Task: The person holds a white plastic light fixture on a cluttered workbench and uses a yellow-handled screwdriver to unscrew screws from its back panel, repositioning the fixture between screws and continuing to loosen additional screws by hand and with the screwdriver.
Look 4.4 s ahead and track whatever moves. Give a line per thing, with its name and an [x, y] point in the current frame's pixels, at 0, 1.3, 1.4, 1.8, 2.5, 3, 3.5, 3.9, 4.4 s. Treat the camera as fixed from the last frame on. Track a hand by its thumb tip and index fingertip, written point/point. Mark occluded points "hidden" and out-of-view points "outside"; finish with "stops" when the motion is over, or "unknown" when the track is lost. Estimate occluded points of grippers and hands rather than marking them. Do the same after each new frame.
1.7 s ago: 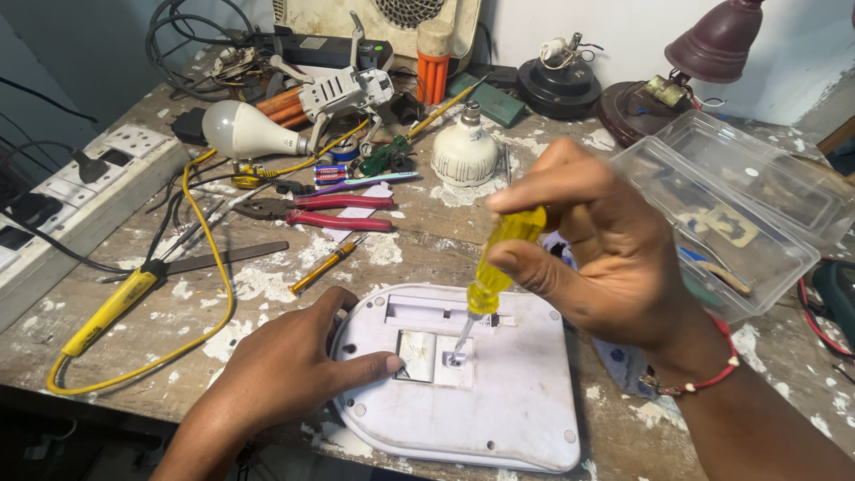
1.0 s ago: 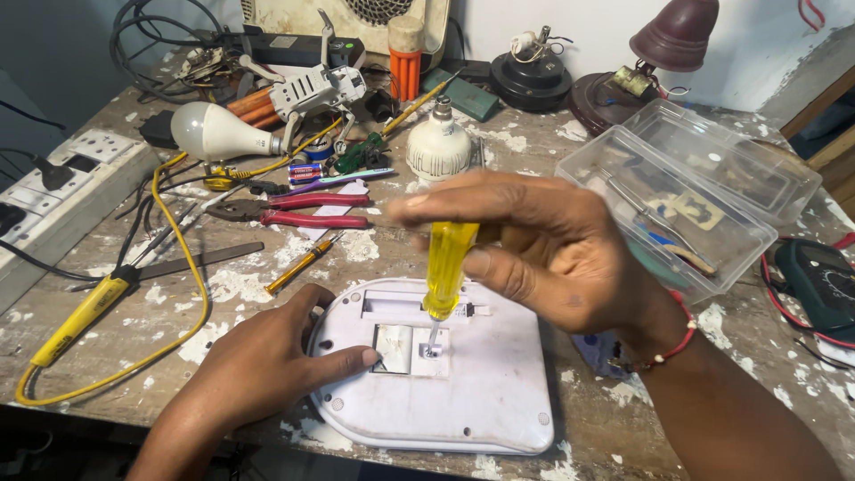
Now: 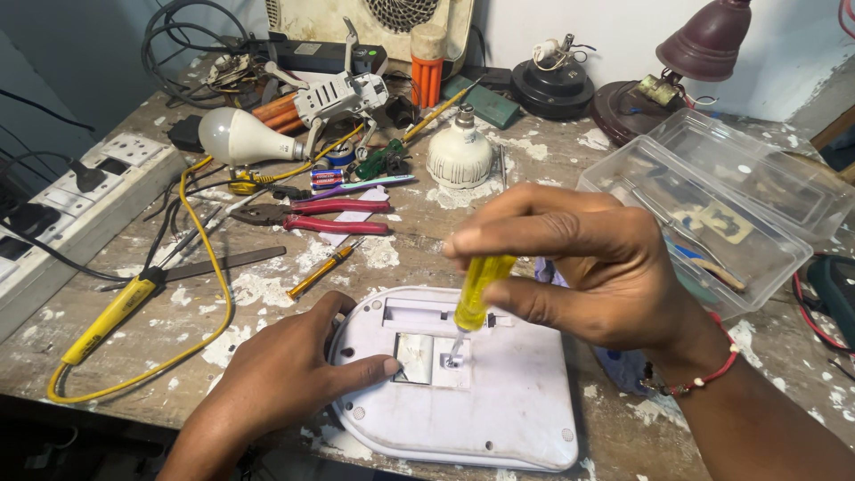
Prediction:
yellow-handled screwdriver: [476, 301] [490, 296] [489, 293] [479, 299] [487, 308] [496, 309] [486, 297] stops
right hand: [498, 302]/[475, 243] [493, 285]/[471, 222] [506, 291]/[475, 229] [507, 310]/[470, 241] [498, 327]/[468, 245] [501, 290]/[477, 249] [485, 307]/[460, 192] [487, 303]/[464, 227] [506, 299]/[477, 226]

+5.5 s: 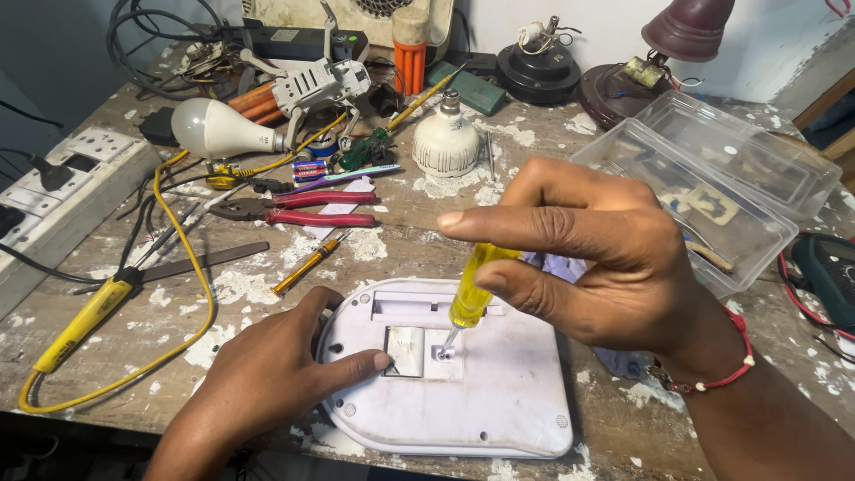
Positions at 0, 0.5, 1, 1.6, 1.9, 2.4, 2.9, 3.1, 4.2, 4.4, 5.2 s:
yellow-handled screwdriver: [473, 297] [472, 287] [466, 287] [462, 298] [454, 301] [460, 295] [469, 293] [477, 294] [471, 291] [472, 290] [465, 298]
right hand: [480, 285]/[455, 214] [480, 282]/[456, 205] [488, 272]/[460, 204] [479, 292]/[458, 227] [478, 283]/[458, 226] [503, 275]/[499, 242] [513, 275]/[508, 241] [490, 280]/[497, 233] [519, 270]/[519, 237] [496, 276]/[503, 232] [497, 277]/[513, 248]

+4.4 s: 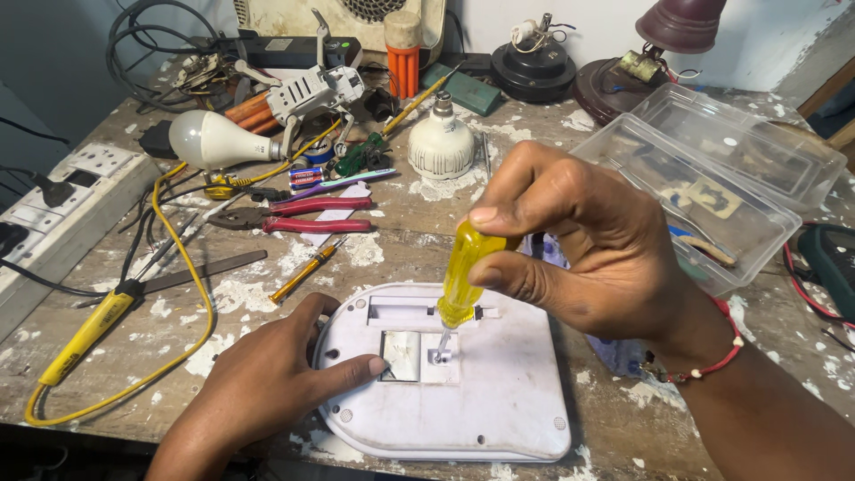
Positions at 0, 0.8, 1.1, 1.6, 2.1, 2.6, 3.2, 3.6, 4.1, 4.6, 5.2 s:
yellow-handled screwdriver: [460, 294] [452, 301] [451, 301] [458, 285] [502, 170] [469, 239] stops
purple dotted cloth: [605, 341] [605, 341] [605, 341] [605, 341] [605, 341] [580, 318] [580, 268] [584, 268] [579, 260] stops
left hand: [380, 368]/[327, 313] [379, 369]/[331, 300] [382, 367]/[332, 297] [380, 367]/[332, 298] [382, 368]/[334, 293] [354, 337]/[335, 308] [352, 337]/[345, 298] [355, 339]/[342, 300] [376, 384]/[345, 297] stops
right hand: [484, 279]/[488, 235] [484, 280]/[497, 250] [477, 282]/[494, 252] [481, 247]/[491, 206] [554, 119]/[555, 107] [540, 244]/[558, 246] [535, 287]/[550, 318] [531, 292]/[544, 319] [529, 363]/[524, 313] [526, 332]/[529, 277] [517, 357]/[514, 283]

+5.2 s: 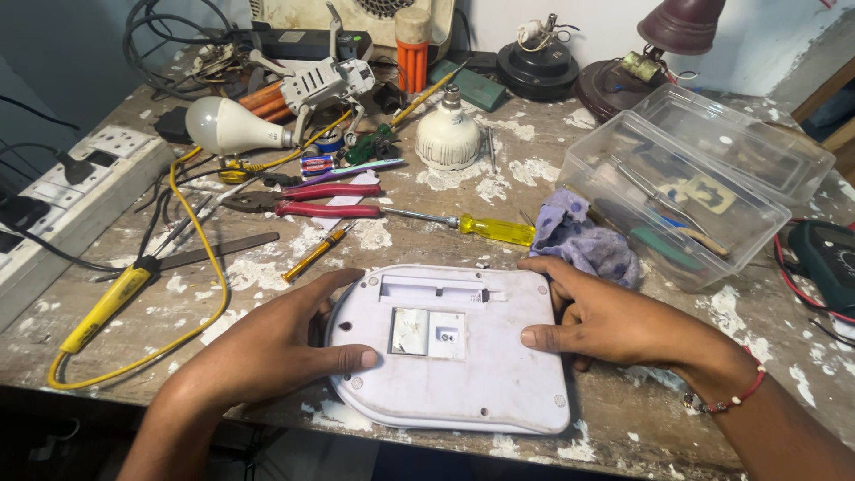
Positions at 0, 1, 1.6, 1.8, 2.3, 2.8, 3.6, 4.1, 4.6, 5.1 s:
left hand: [381, 359]/[361, 276] [348, 321]/[351, 284] [334, 408]/[346, 290] [337, 404]/[344, 284] [346, 364]/[353, 299] [352, 343]/[358, 301] [350, 319]/[348, 297] [348, 322]/[342, 291] [348, 311]/[345, 283] [339, 390]/[341, 282]
right hand: [519, 336]/[516, 270] [525, 296]/[530, 280] [524, 289]/[535, 275] [526, 286]/[537, 273] [530, 289]/[526, 291] [520, 302]/[524, 273] [528, 332]/[520, 281] [529, 306]/[521, 274] [540, 291]/[538, 274] [531, 344]/[532, 264]

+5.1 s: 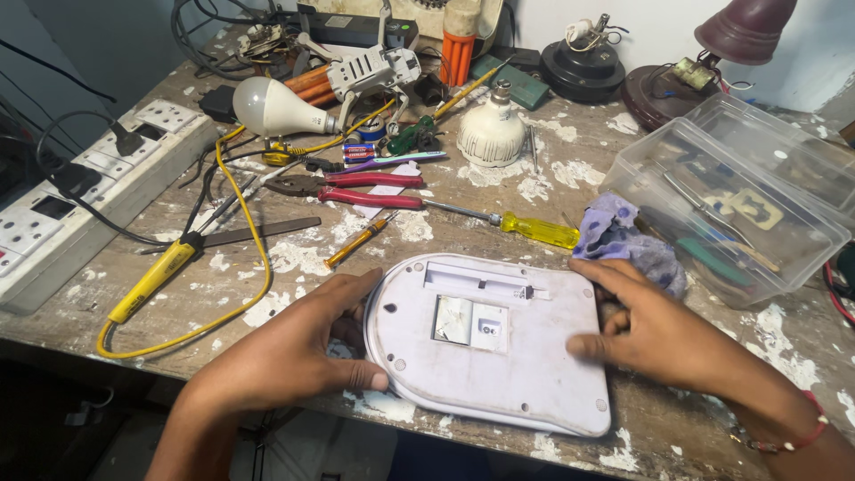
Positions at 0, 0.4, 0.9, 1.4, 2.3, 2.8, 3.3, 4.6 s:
left hand: [381, 382]/[383, 273] [378, 388]/[384, 272] [380, 389]/[388, 277] [385, 392]/[388, 277] [387, 389]/[387, 277] [391, 311]/[390, 287] [407, 312]/[396, 291] [407, 314]/[394, 284]
right hand: [572, 350]/[572, 269] [514, 436]/[487, 270] [471, 412]/[441, 295] [450, 419]/[422, 288] [447, 416]/[426, 296] [430, 416]/[423, 297] [540, 294]/[549, 245] [587, 461]/[577, 288]

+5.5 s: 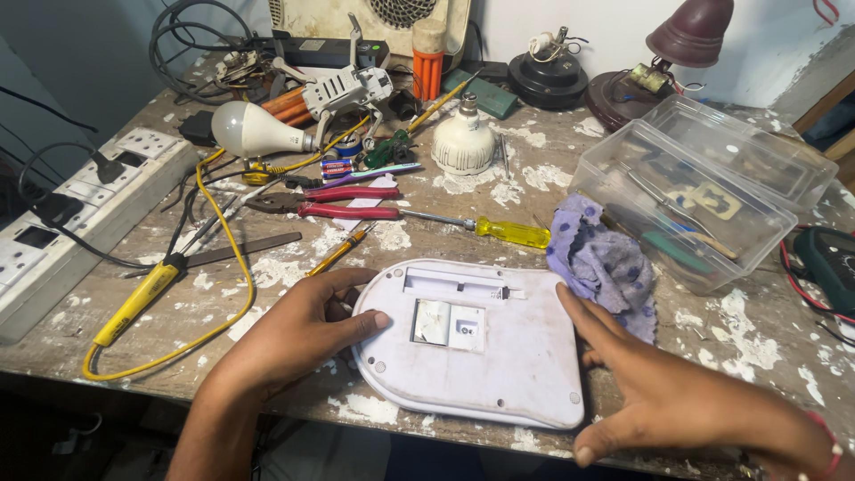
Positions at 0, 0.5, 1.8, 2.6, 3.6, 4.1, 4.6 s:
left hand: [385, 323]/[378, 286] [385, 327]/[382, 295] [411, 430]/[367, 277] [413, 434]/[368, 279] [357, 329]/[361, 299] [355, 329]/[364, 299] [358, 330]/[370, 303]
right hand: [577, 443]/[567, 289] [557, 410]/[568, 294] [541, 314]/[547, 277] [534, 325]/[549, 280] [532, 328]/[555, 276] [455, 402]/[453, 283] [432, 418]/[409, 296]

